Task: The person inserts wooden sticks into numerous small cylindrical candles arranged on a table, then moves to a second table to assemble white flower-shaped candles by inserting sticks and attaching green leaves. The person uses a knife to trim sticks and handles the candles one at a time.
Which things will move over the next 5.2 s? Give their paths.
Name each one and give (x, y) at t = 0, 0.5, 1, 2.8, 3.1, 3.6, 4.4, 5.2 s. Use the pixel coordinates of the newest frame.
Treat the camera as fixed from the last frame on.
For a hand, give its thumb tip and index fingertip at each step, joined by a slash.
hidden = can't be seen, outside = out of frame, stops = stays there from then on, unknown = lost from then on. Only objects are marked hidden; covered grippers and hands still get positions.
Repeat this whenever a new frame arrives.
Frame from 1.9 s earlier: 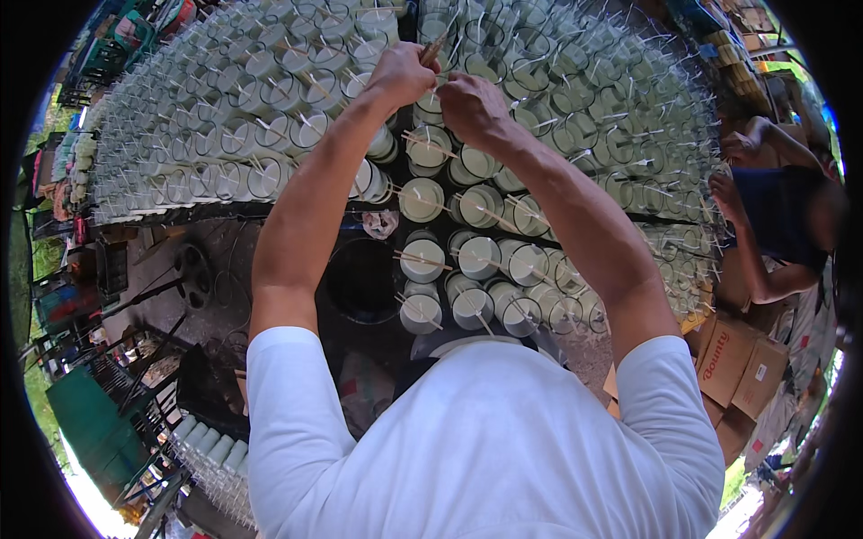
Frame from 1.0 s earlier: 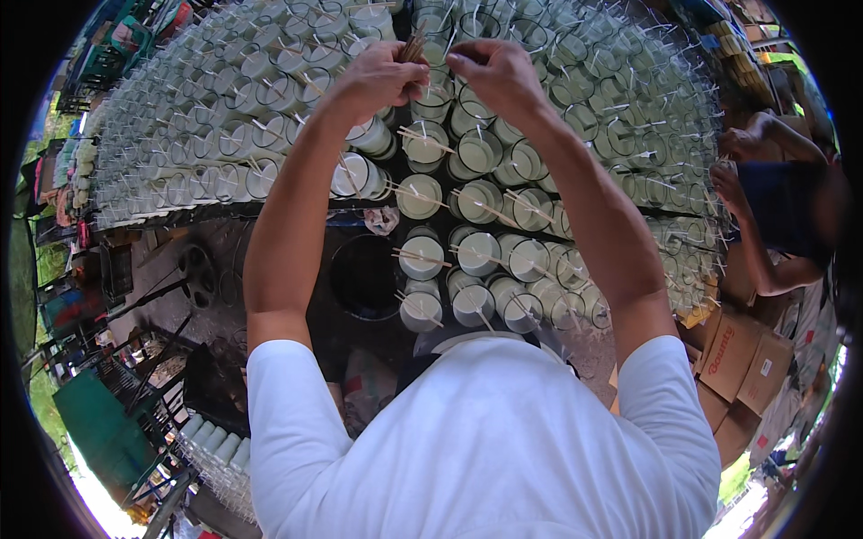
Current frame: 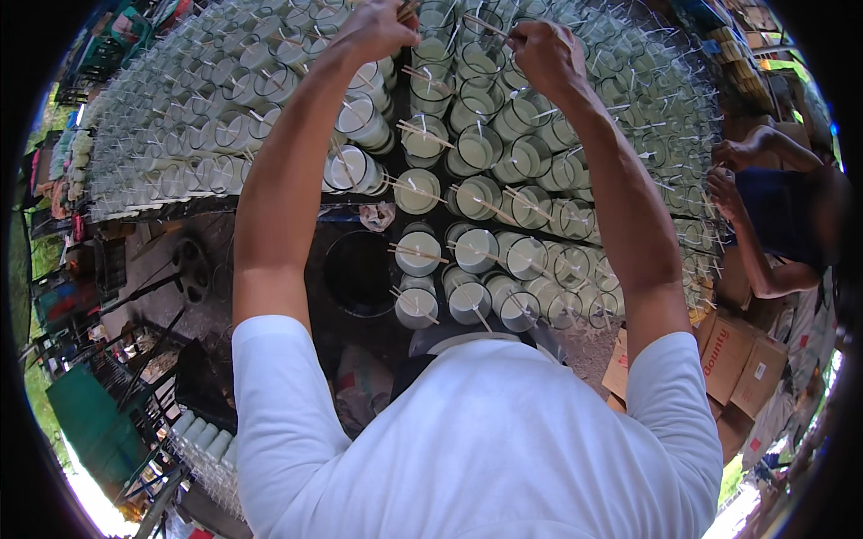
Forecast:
bundle of wooden sticks: (406, 11) (443, 14) (432, 14) (440, 36) (453, 60) (473, 94) (458, 95) hidden
split wooden stick: (489, 27) (472, 48) (439, 40) hidden hidden (444, 50) stops
split wooden stick: hidden hidden hidden hidden (496, 73) (533, 131) (512, 116) (499, 131)
left hand: (412, 39)/(401, 32) (439, 28)/(433, 26) (430, 29)/(421, 27) (464, 45)/(469, 46) (472, 69)/(475, 69) (508, 115)/(495, 119) (471, 123)/(458, 115) (445, 127)/(444, 118)
right hand: (509, 39)/(513, 36) (495, 55)/(494, 53) (457, 48)/(453, 49) (479, 33)/(470, 36) (499, 54)/(487, 59) (522, 129)/(510, 126) (542, 126)/(535, 118) (532, 141)/(528, 137)

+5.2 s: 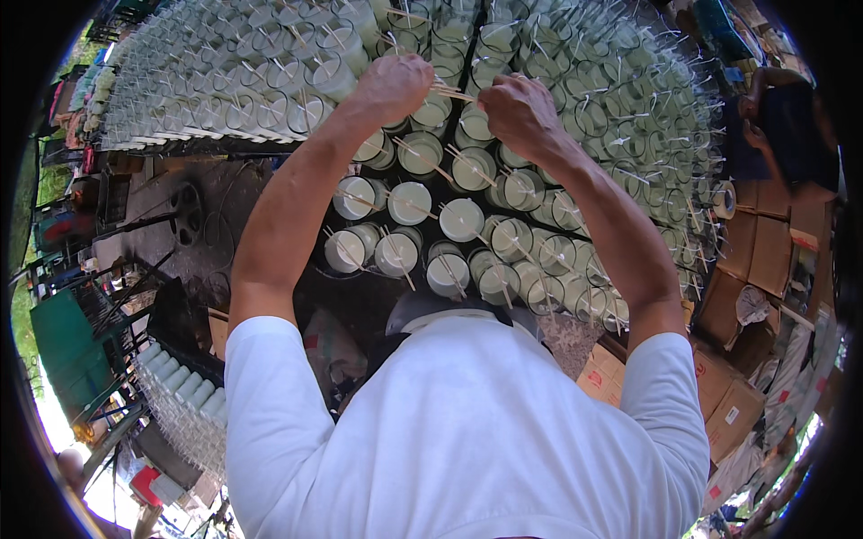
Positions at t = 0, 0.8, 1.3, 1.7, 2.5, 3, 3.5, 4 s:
bundle of wooden sticks: hidden hidden hidden hidden (416, 84) (384, 99) (392, 70) (394, 38)
split wooden stick: (454, 93) (442, 99) (432, 96) (437, 88) (431, 92) (430, 105) stops
split wooden stick: hidden hidden hidden hidden hidden hidden (443, 53) (459, 81)
left hand: (411, 89)/(413, 82) (406, 97)/(408, 87) (411, 104)/(411, 93) (418, 97)/(420, 85) (416, 93)/(413, 81) (411, 76)/(428, 86) (418, 76)/(423, 83) (425, 41)/(427, 46)
right hand: (492, 108)/(490, 106) (480, 109)/(464, 103) (449, 104)/(445, 103) (443, 101)/(440, 99) (442, 105)/(439, 97) (413, 67)/(414, 59) (449, 44)/(448, 37) (450, 47)/(444, 44)

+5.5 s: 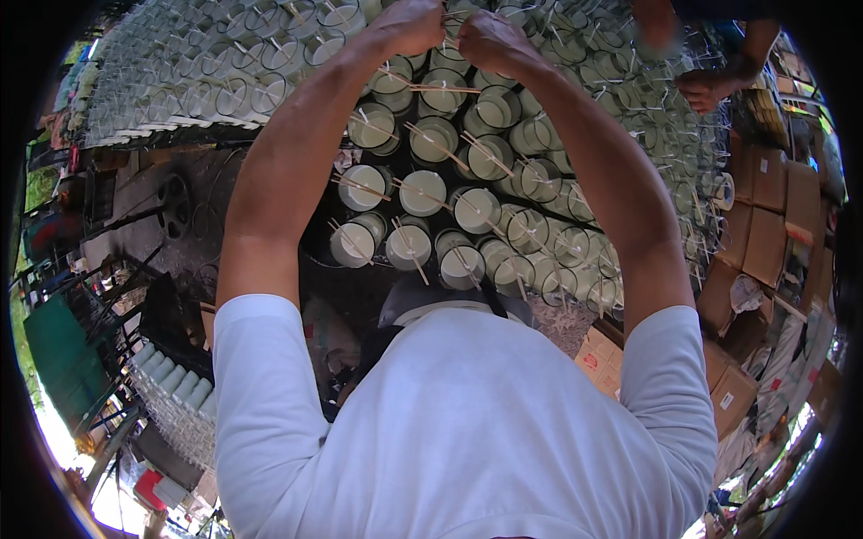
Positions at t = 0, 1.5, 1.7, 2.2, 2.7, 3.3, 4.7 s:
bundle of wooden sticks: hidden (443, 9) (438, 45) (396, 246) (361, 342) (365, 377) (360, 389)
split wooden stick: (450, 39) (466, 44) (461, 50) (445, 69) (445, 69) hidden hidden
split wooden stick: hidden hidden hidden (412, 219) (393, 302) (390, 355) (349, 370)
left hand: (437, 32)/(425, 24) (450, 31)/(444, 34) (456, 60)/(462, 70) (411, 230)/(438, 232) (379, 341)/(394, 324) (391, 374)/(395, 370) (357, 387)/(357, 383)
right hand: (462, 44)/(463, 40) (474, 38)/(481, 22) (468, 41)/(466, 27) (418, 211)/(418, 183) (406, 281)/(403, 270) (382, 369)/(387, 363) (352, 379)/(358, 369)

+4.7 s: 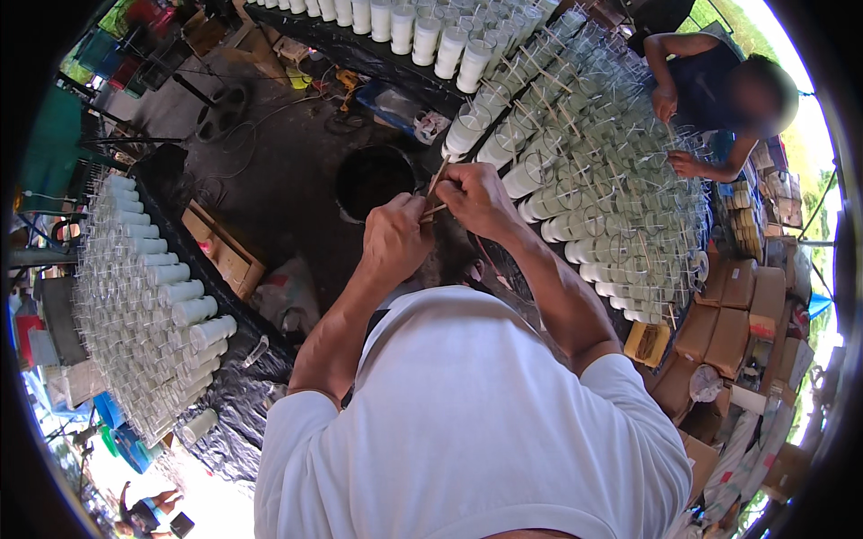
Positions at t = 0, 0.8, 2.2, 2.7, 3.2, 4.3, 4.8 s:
bundle of wooden sticks: (423, 216) (421, 219) (399, 220) (387, 229) hidden (314, 404) (288, 407)
split wooden stick: (437, 179) (436, 187) (414, 185) (395, 186) (359, 194) (296, 391) (271, 387)
utility knife: (255, 352) (255, 352) (255, 352) (255, 352) (255, 352) (251, 356) (270, 385)
left hand: (425, 209)/(425, 207) (433, 218)/(430, 223) (422, 215)/(434, 231) (406, 224)/(416, 235) (371, 215)/(385, 226) (308, 388)/(311, 381) (283, 390)/(288, 383)
right hand: (440, 182)/(440, 188) (438, 204)/(437, 209) (423, 203)/(417, 207) (401, 206)/(396, 216) (372, 200)/(363, 210) (275, 348)/(259, 346) (286, 370)/(273, 361)

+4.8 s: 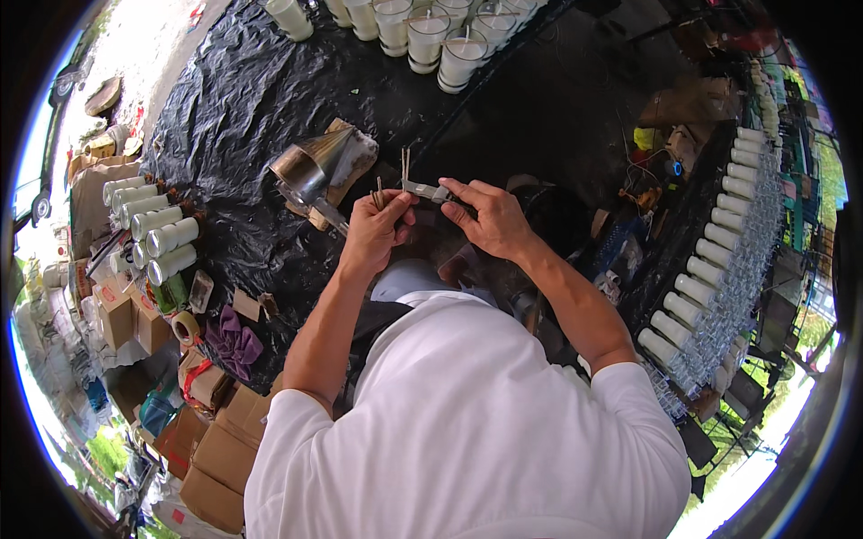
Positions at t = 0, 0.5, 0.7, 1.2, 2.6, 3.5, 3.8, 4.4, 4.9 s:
bundle of wooden sticks: (378, 197) (380, 216) (372, 213) (395, 209) (421, 186) (386, 185) (395, 200) (409, 205) (359, 191)
split wooden stick: (406, 171) (412, 192) (406, 188) (410, 170) (434, 152) (426, 157) (419, 170) (406, 163) (384, 161)
utility knife: (431, 193) (433, 216) (430, 206) (445, 190) (490, 145) (475, 146) (450, 168) (423, 182) (395, 113)
left hand: (406, 193)/(416, 201) (411, 220)/(419, 224) (404, 214)/(411, 221) (407, 202)/(407, 201) (424, 181)/(424, 181) (412, 182)/(422, 199) (415, 197)/(415, 208) (401, 211)/(399, 199) (382, 184)/(391, 197)
right hand: (445, 210)/(446, 180) (452, 225)/(448, 200) (447, 220)/(449, 194) (463, 199)/(455, 190) (504, 172)/(513, 150) (485, 173)/(489, 141) (458, 195)/(456, 163) (446, 182)/(448, 153) (398, 130)/(405, 107)

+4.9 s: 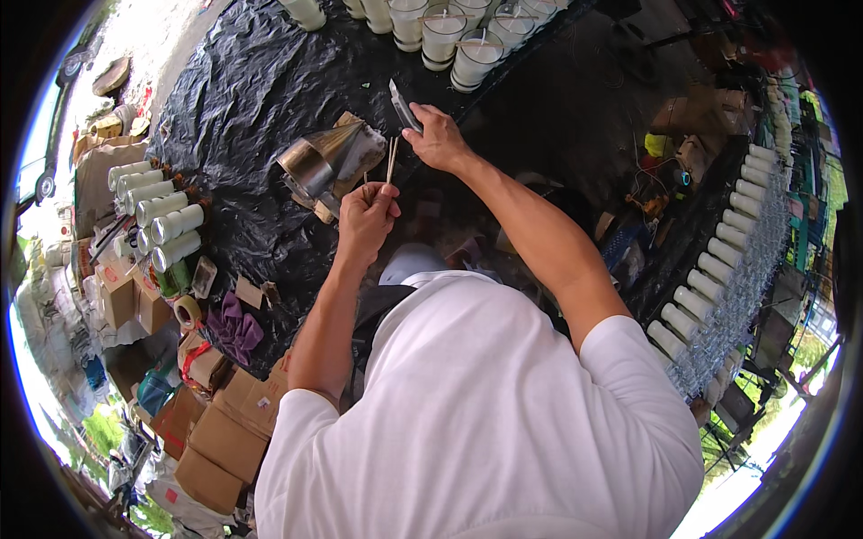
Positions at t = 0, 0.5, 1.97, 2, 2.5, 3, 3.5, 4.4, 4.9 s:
bundle of wooden sticks: (365, 189) (397, 184) (571, 323) (575, 339) (633, 387) (639, 426) hidden hidden hidden
split wooden stick: (391, 160) (466, 127) (578, 336) (578, 347) (617, 406) (612, 442) (608, 434) (609, 424) (611, 423)
utility knife: (405, 109) (390, 125) (390, 125) (390, 125) (390, 125) hidden hidden hidden hidden
left hand: (389, 184)/(397, 196) (404, 151)/(425, 157) (590, 310)/(588, 321) (594, 327)/(589, 338) (631, 396)/(620, 396) (634, 430)/(636, 423) (615, 412)/(616, 411) stops
right hand: (407, 128)/(414, 104) (456, 123)/(448, 133) (570, 348)/(577, 341) (568, 357)/(577, 352) (599, 422)/(607, 420) (602, 452)/(601, 450) (600, 447)/(600, 445) (599, 436)/(602, 432) (609, 428)/(611, 425)

